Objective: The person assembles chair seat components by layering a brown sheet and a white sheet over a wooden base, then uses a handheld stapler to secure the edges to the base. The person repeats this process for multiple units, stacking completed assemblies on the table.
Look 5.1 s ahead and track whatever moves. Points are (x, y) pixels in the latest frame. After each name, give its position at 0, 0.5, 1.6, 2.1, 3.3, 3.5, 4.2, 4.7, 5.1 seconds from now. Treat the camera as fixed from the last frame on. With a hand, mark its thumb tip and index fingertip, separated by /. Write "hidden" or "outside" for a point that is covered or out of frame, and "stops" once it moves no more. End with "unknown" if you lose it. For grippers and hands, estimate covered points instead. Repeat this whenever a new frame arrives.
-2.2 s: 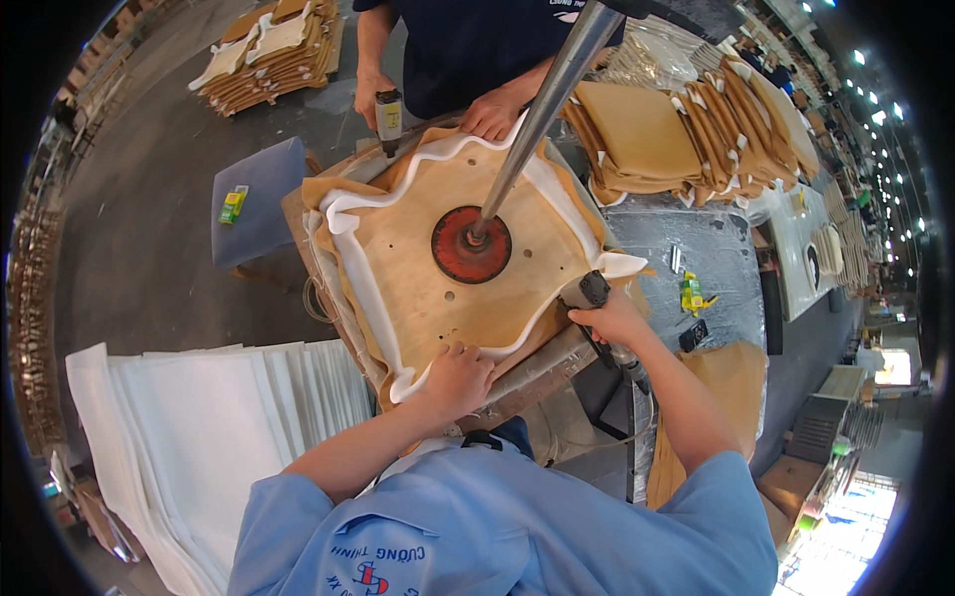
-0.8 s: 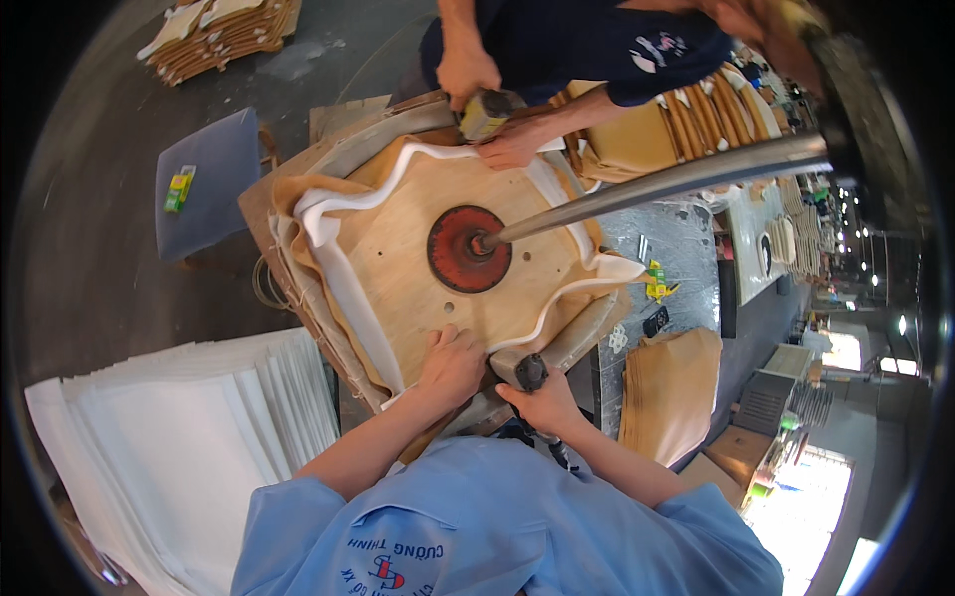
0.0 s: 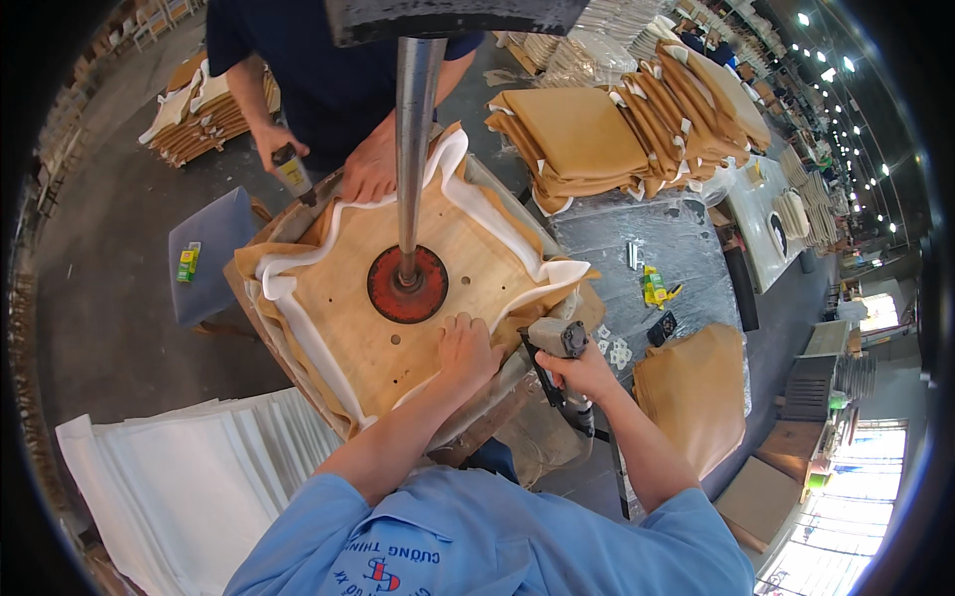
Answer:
grey pneumatic staple gun: (558, 346) (547, 331) (540, 321) (533, 327) (529, 336) (528, 346) (518, 352) (529, 362) (519, 364)
left hand: (503, 347)/(485, 334) (510, 343)/(495, 336) (503, 340)/(496, 338) (504, 348)/(494, 348) (490, 354)/(481, 353) (490, 353)/(482, 352) (482, 359)/(476, 356) (476, 371)/(466, 361) (477, 363)/(471, 363)
right hand: (535, 355)/(542, 352) (529, 348)/(538, 346) (524, 343)/(535, 336) (519, 344)/(527, 329) (515, 358)/(528, 353) (515, 368)/(531, 366) (504, 373)/(520, 366) (509, 382)/(518, 373) (501, 385)/(515, 380)

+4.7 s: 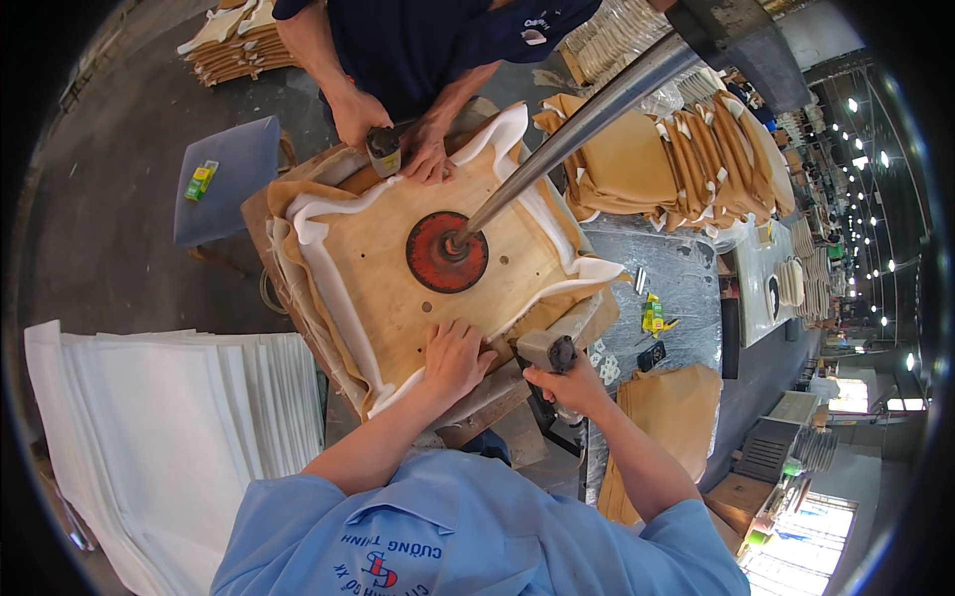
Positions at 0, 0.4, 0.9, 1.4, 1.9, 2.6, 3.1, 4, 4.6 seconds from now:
grey pneumatic staple gun: (548, 358) (537, 357) (536, 354) (529, 359) (536, 367) (521, 365) (512, 367) (504, 398) (503, 388)
left hand: (490, 355)/(484, 344) (493, 348)/(487, 347) (487, 347)/(481, 343) (486, 344)/(484, 339) (482, 354)/(477, 348) (484, 348)/(482, 344) (488, 347)/(485, 343) (483, 340)/(479, 339) (386, 403)/(398, 391)
right hand: (525, 373)/(533, 366) (516, 374)/(528, 372) (514, 371)/(527, 372) (509, 374)/(522, 372) (514, 383)/(525, 377) (501, 382)/(513, 381) (492, 381)/(504, 381) (485, 405)/(500, 371) (482, 400)/(507, 363)

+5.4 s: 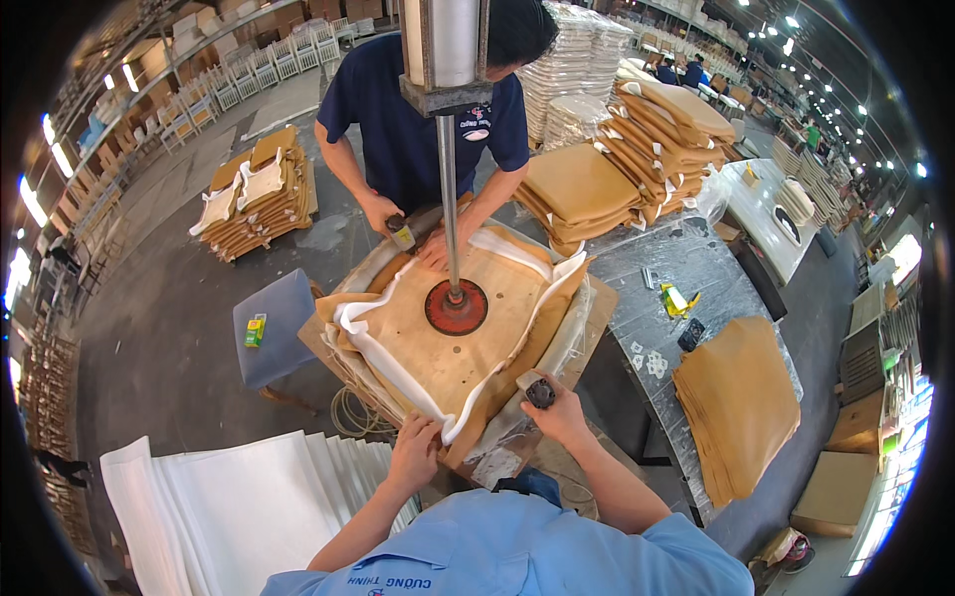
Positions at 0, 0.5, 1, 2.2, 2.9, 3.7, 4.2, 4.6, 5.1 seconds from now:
grey pneumatic staple gun: (536, 390) (535, 390) (540, 387) (582, 413) (592, 374) (574, 343) (569, 348) (567, 344) (551, 377)
left hand: (434, 444)/(442, 423) (430, 445)/(440, 424) (403, 414)/(411, 398) (514, 395)/(507, 392) (548, 367)/(541, 368) (549, 358)/(544, 360) (532, 389)/(521, 382) (505, 409)/(496, 409) (501, 396)/(497, 397)
right hand: (522, 406)/(533, 368) (521, 404)/(530, 367) (525, 404)/(534, 368) (564, 423)/(566, 404) (575, 386)/(576, 366) (561, 356)/(572, 359) (555, 360)/(566, 362) (552, 359)/(570, 359) (534, 393)/(543, 390)

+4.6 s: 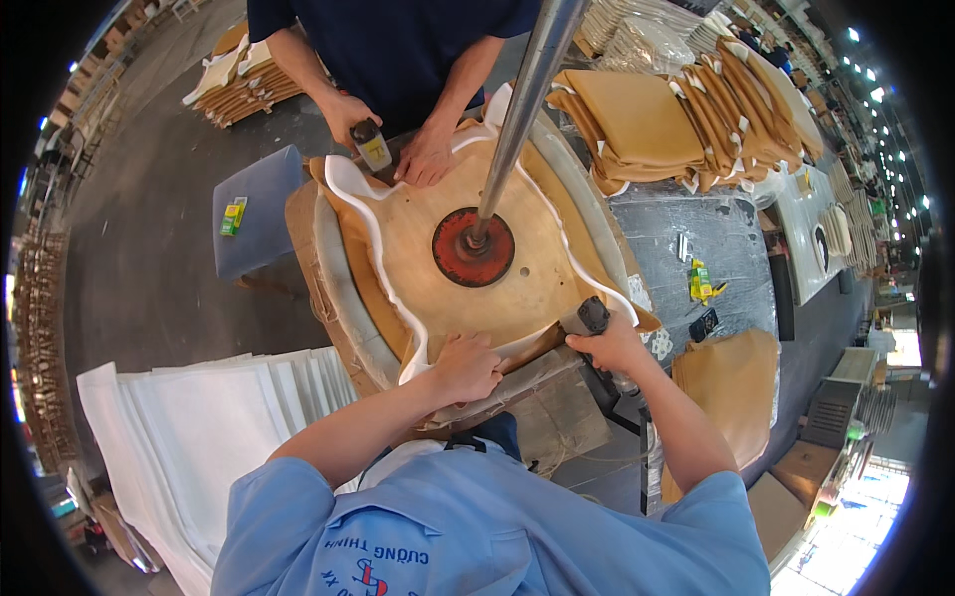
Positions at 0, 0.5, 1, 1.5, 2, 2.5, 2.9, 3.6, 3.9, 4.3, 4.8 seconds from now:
grey pneumatic staple gun: (588, 325) (561, 368) (533, 368) (537, 371) (597, 347) (590, 332) (586, 341) (576, 339) (571, 345) (573, 344) (565, 345)
left hand: (498, 378)/(487, 373) (496, 364)/(492, 364) (503, 361)/(499, 360) (506, 342)/(500, 338) (559, 339)/(554, 320) (554, 338)/(556, 322) (550, 338)/(552, 325) (540, 342)/(541, 325) (535, 345)/(537, 330) (527, 348)/(526, 336) (521, 349)/(527, 330)
right hand: (566, 340)/(585, 341) (536, 383)/(547, 377) (508, 382)/(526, 391) (513, 382)/(530, 382) (575, 354)/(582, 356) (567, 344)/(581, 347) (563, 351)/(577, 349) (554, 349)/(570, 345) (549, 356)/(563, 356) stops

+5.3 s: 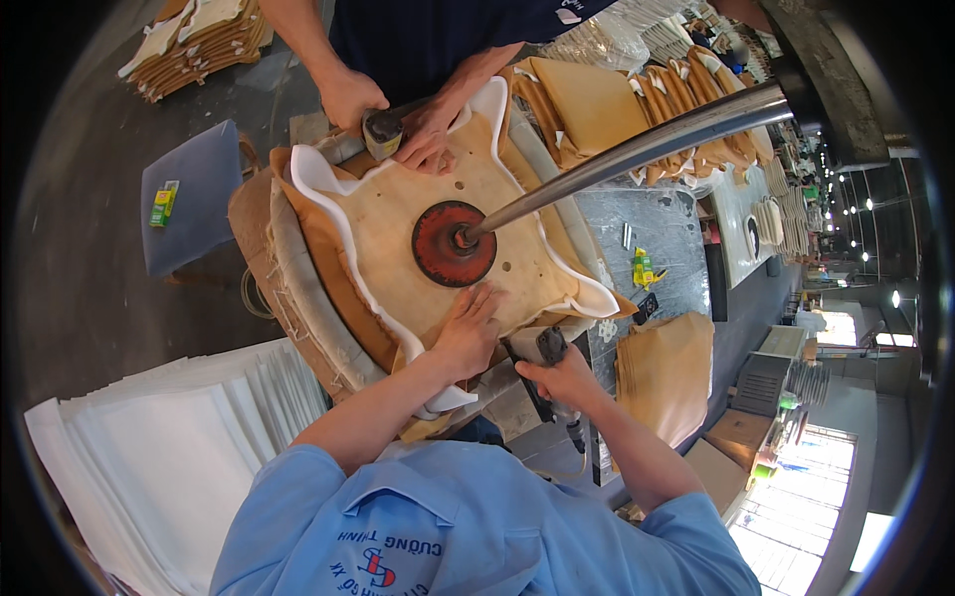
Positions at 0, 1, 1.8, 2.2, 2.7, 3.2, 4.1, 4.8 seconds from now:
grey pneumatic staple gun: (537, 352) (525, 358) (563, 436) (584, 374) (560, 335) (553, 334) (616, 330) (599, 309)
left hand: (493, 342)/(491, 334) (499, 338)/(494, 336) (500, 429)/(508, 392) (489, 407)/(503, 374) (497, 404)/(515, 369) (494, 406)/(513, 375) (509, 378)/(507, 341) (507, 384)/(511, 347)
right hand: (518, 364)/(530, 368) (505, 373)/(521, 380) (546, 437)/(554, 429) (563, 382)/(562, 378) (530, 337)/(539, 345) (525, 341)/(535, 346) (611, 316)/(611, 316) (605, 289)/(602, 291)

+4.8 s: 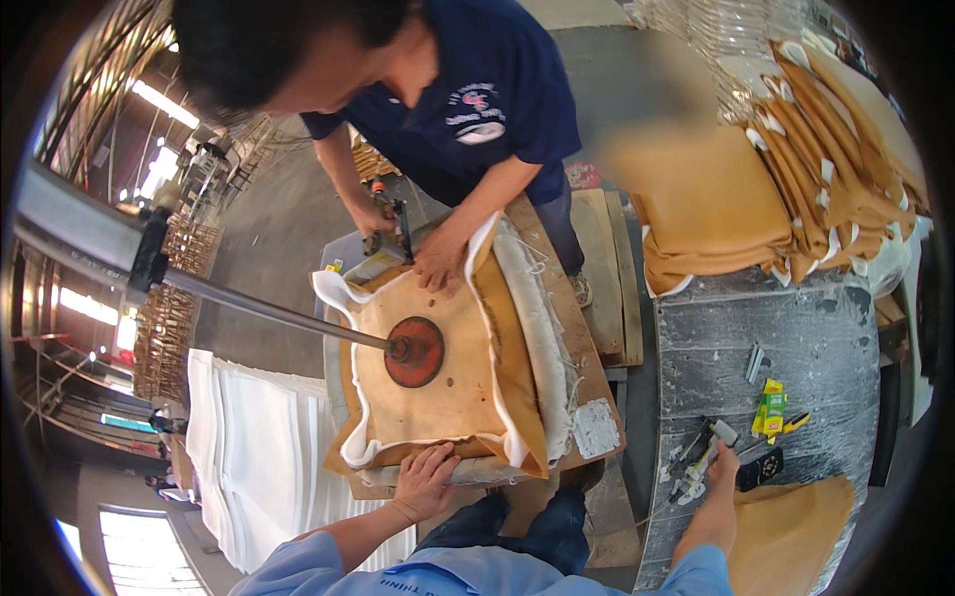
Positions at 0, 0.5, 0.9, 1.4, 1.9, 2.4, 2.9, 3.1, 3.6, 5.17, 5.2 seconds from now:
wooden seat with white foam and brown cover: (425, 362) (425, 362) (425, 364) (428, 363) (429, 362) (427, 359) (404, 371) (418, 366) (437, 368) (420, 361) (417, 357)
padded swivel seat jig: (449, 365) (449, 365) (450, 365) (454, 365) (455, 364) (451, 365) (432, 379) (447, 369) stops
left hand: (454, 487)/(460, 455) (437, 486)/(437, 465) (353, 393)/(338, 376) (358, 397)/(337, 375) (357, 395)/(338, 372) (353, 391)/(334, 367) (416, 444)/(423, 423) (467, 487)/(483, 467) (472, 478)/(483, 453) (451, 478)/(443, 445) (442, 475)/(432, 441)
right hand: (716, 433)/(717, 435) (628, 380)/(646, 364) (559, 369)/(586, 348) (556, 364)/(585, 349) (554, 364)/(583, 349) (552, 370)/(579, 357) (612, 455)/(629, 447) (599, 525)/(611, 521) (650, 553)/(655, 550) (517, 459)/(528, 421) (516, 451)/(525, 420)

